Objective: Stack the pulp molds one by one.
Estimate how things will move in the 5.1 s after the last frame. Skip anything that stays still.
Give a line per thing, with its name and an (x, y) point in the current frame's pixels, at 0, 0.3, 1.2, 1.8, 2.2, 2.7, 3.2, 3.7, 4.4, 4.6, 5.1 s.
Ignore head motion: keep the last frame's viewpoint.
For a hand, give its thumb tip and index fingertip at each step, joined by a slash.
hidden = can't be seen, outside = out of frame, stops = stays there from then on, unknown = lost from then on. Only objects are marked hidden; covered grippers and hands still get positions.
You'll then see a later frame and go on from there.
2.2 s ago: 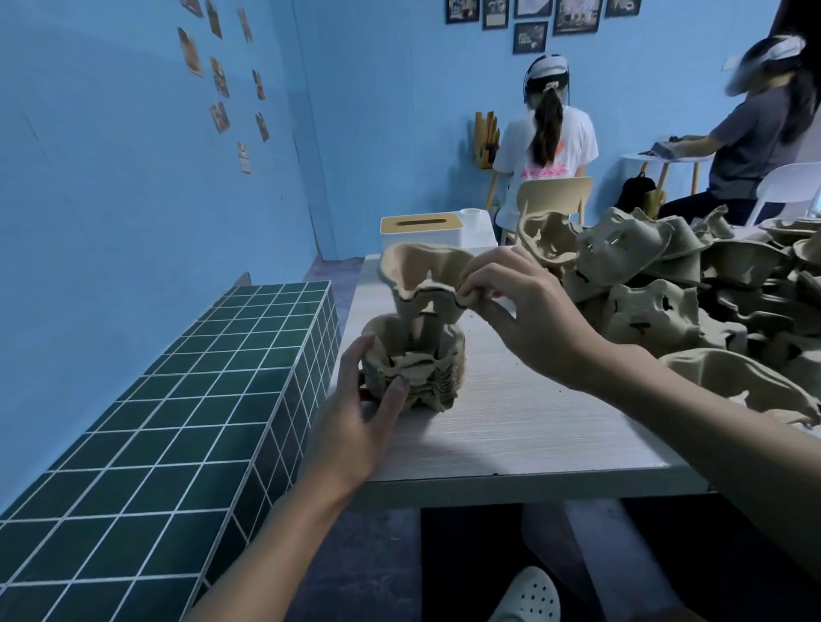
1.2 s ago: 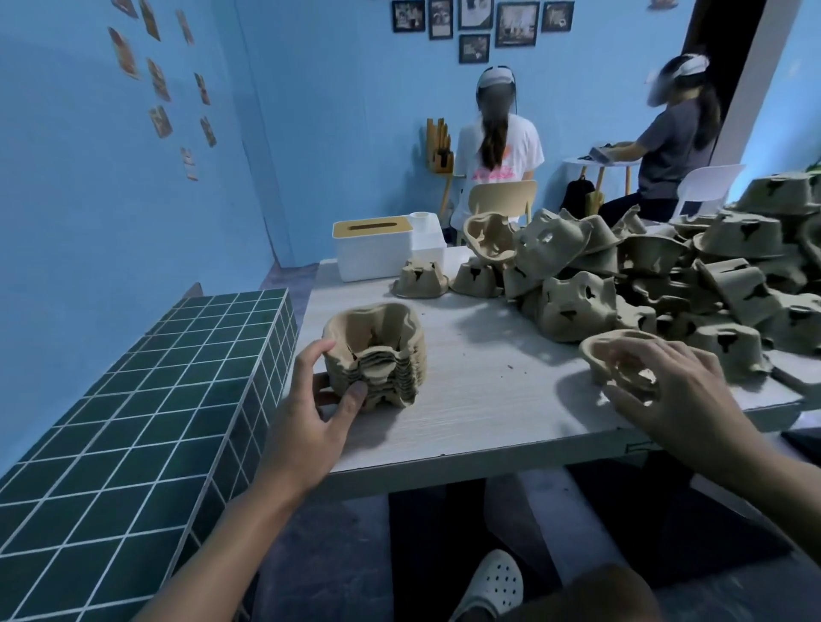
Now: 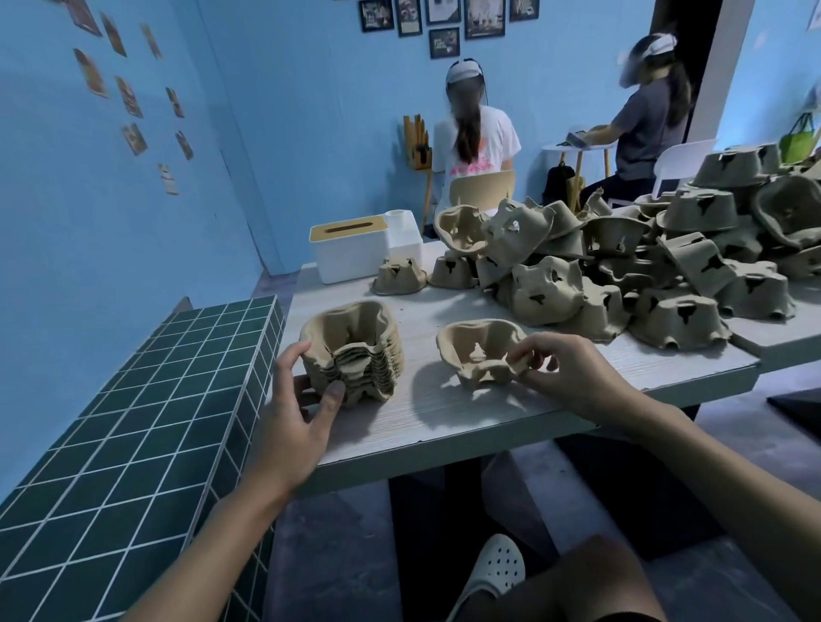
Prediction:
brown pulp mold: (482, 351) (435, 281) (349, 311) hidden hidden hidden hidden hidden hidden hidden hidden
brown pulp mold: (399, 276) (399, 276) (399, 276) (390, 277) (397, 284) (406, 305) (403, 307) (412, 267) (345, 311) (353, 307) hidden
left hand: (343, 387)/(316, 342) (349, 370)/(320, 330) (351, 371)/(326, 325) (330, 359)/(301, 313) (331, 360)/(301, 316) (329, 359)/(302, 317) (330, 360)/(301, 318) (343, 362)/(315, 320) (350, 363)/(298, 305) (350, 365)/(318, 314) (351, 367)/(322, 315)
right hand: (517, 376)/(511, 367) (460, 310)/(458, 299) (408, 284)/(392, 285) (383, 282)/(388, 260) (383, 284)/(388, 266) (404, 308)/(406, 273) (407, 309)/(425, 280) (426, 270)/(429, 272) (368, 323)/(366, 323) (416, 288)/(411, 286) (511, 252)/(516, 224)

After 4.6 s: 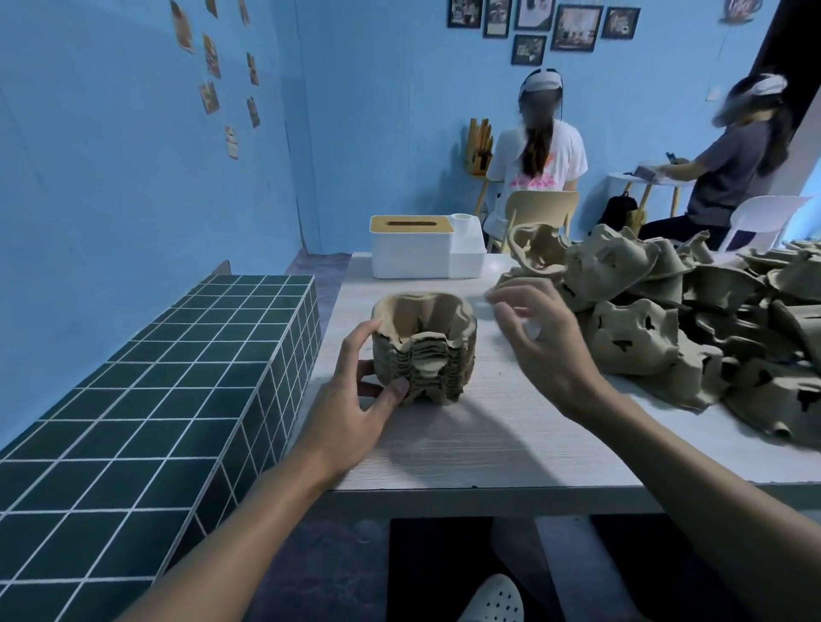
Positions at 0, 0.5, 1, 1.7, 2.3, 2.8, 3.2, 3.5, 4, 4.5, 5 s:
brown pulp mold: (608, 263) (609, 260) (583, 254) (504, 342) (457, 265) (422, 313) (437, 297) hidden hidden hidden hidden
brown pulp mold: (540, 247) (540, 247) (540, 247) (540, 247) (540, 247) (540, 247) (540, 247) (541, 245) (515, 274) (510, 330) (507, 333)
left hand: (408, 381)/(385, 318) (411, 385)/(389, 320) (410, 385)/(388, 321) (411, 386)/(389, 321) (406, 380)/(388, 324) (413, 384)/(362, 303) (437, 363)/(406, 300) (433, 358)/(405, 294) (434, 356)/(404, 293) (432, 354)/(403, 293) (432, 350)/(402, 293)
right hand: (496, 308)/(488, 305) (607, 287)/(614, 255) (591, 287)/(590, 265) (527, 368)/(529, 349) (487, 300)/(490, 290) (462, 329)/(444, 324) (501, 298)/(491, 298) (502, 269)/(497, 257) (514, 267)/(511, 269) (526, 337)/(514, 305) (513, 343)/(502, 313)

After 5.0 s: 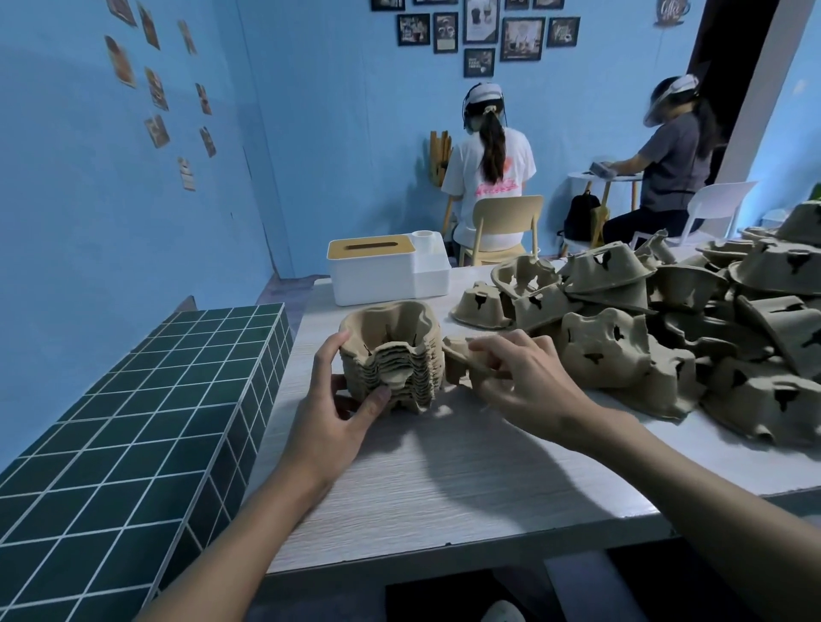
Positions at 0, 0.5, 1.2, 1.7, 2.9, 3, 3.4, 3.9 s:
brown pulp mold: (472, 360) (508, 320) (405, 328) (422, 326) hidden hidden hidden hidden
brown pulp mold: (607, 268) (607, 268) (607, 268) (612, 265) (600, 271) (598, 267) (515, 307) (510, 359)
left hand: (392, 389)/(354, 329) (390, 392)/(357, 333) (400, 400)/(358, 331) (403, 399)/(368, 325) stops
right hand: (480, 370)/(466, 338) (522, 322)/(518, 309) (462, 345)/(430, 329) (539, 291)/(537, 266) (576, 269)/(609, 259) (579, 264)/(613, 254) (507, 332)/(541, 309) (500, 380)/(531, 326)

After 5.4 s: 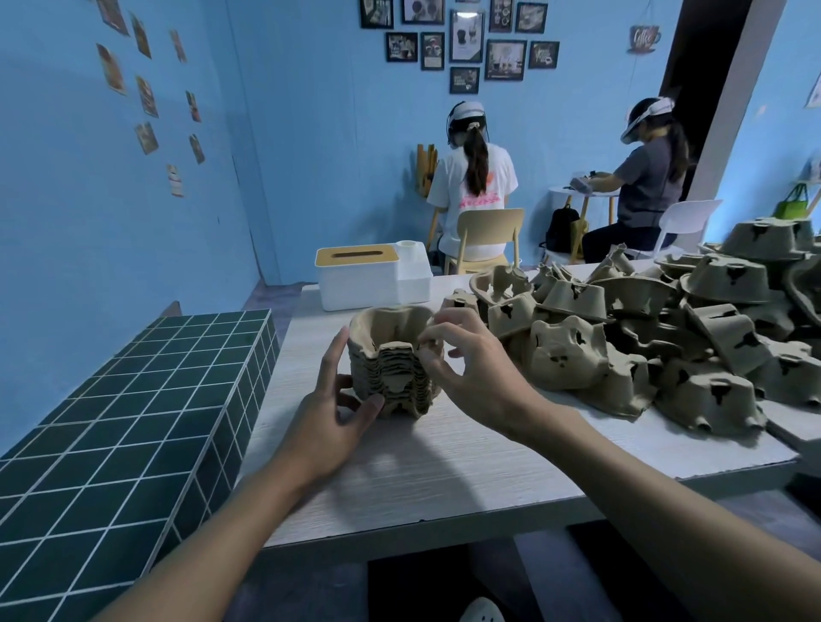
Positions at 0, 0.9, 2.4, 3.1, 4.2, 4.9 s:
brown pulp mold: (394, 331) (428, 336) hidden hidden hidden hidden
brown pulp mold: (573, 300) (581, 299) (435, 290) (422, 308) (429, 334) hidden
left hand: (387, 394)/(344, 321) (416, 409)/(390, 344) (416, 406)/(392, 346) (418, 406)/(380, 340) stops
right hand: (419, 351)/(416, 345) (559, 313)/(550, 317) (483, 261)/(455, 243) (471, 283)/(443, 275) (491, 317)/(495, 300) (562, 371)/(587, 342)

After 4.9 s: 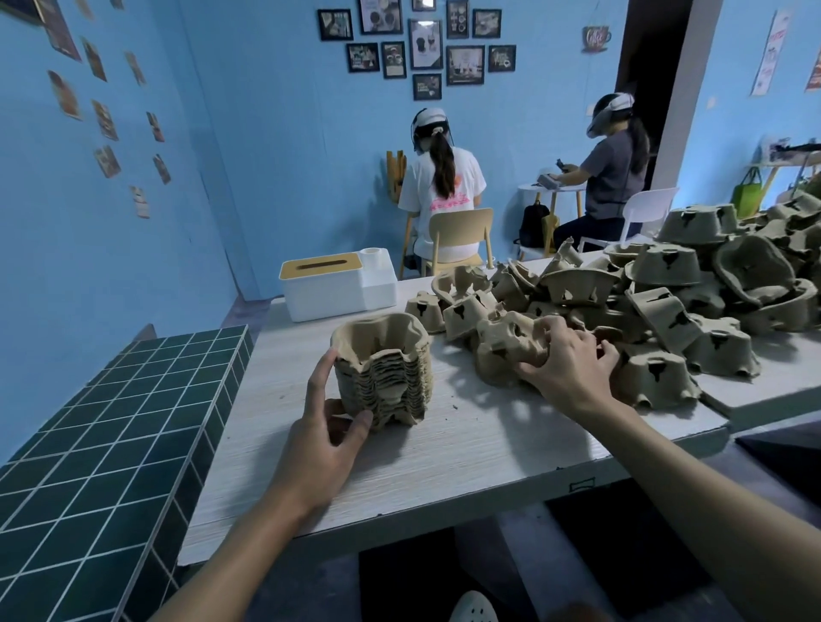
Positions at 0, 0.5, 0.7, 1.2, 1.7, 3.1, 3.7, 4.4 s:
brown pulp mold: (513, 342) (488, 344) (476, 303) (374, 332) (378, 332) hidden hidden hidden
brown pulp mold: (467, 317) (467, 317) (467, 317) (455, 319) (447, 321) (367, 296) (366, 329) (363, 326)
left hand: (371, 409)/(335, 346) (371, 409)/(334, 342) (369, 409)/(334, 342) (369, 406)/(321, 343) (372, 410)/(330, 341) (370, 410)/(334, 344) (370, 408)/(330, 343) (375, 390)/(315, 324)
right hand: (514, 362)/(536, 333) (497, 362)/(492, 345) (500, 327)/(496, 312) (430, 328)/(406, 317) (438, 340)/(450, 291) (404, 258)/(412, 287) (412, 306)/(410, 310) (378, 387)/(393, 314)

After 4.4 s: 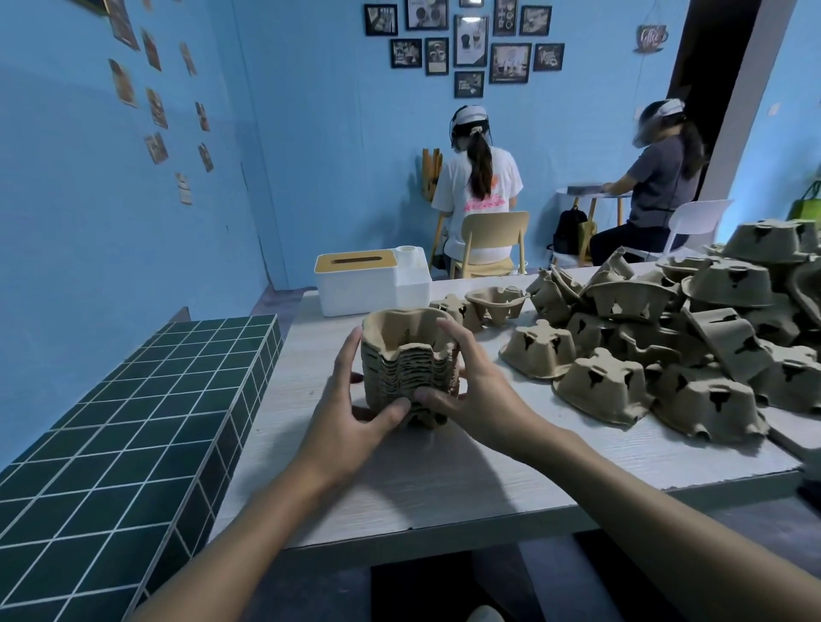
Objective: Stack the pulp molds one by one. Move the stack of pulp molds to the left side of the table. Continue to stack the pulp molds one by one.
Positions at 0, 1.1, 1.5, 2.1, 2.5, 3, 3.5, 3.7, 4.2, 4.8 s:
stack of nested pulp molds: (410, 367) (351, 296) (350, 286) (350, 294) stops
brown pulp mold: (495, 305) (495, 305) (495, 305) (517, 297) (494, 356) (507, 403) (474, 411) (469, 404) (469, 413) (461, 403)
brown pulp mold: (603, 386) (603, 386) (603, 386) (603, 386) (603, 386) (586, 394) (542, 384) (521, 378) (496, 404) (509, 380)
left hand: (411, 396)/(353, 323) (351, 304)/(331, 274) (368, 309)/(368, 294) (508, 307)/(501, 313) (441, 366)/(442, 365) (495, 458)/(483, 400) (468, 434)/(446, 430) (438, 422)/(458, 428) (482, 450)/(464, 440) (466, 427)/(436, 440)
right hand: (414, 393)/(433, 318) (395, 385)/(405, 362) (400, 382)/(408, 365) (481, 368)/(479, 362) (539, 380)/(527, 369) (579, 379)/(590, 359) (547, 407)/(570, 347) (536, 418)/(548, 350) (521, 404)/(529, 369) (520, 419)/(537, 349)

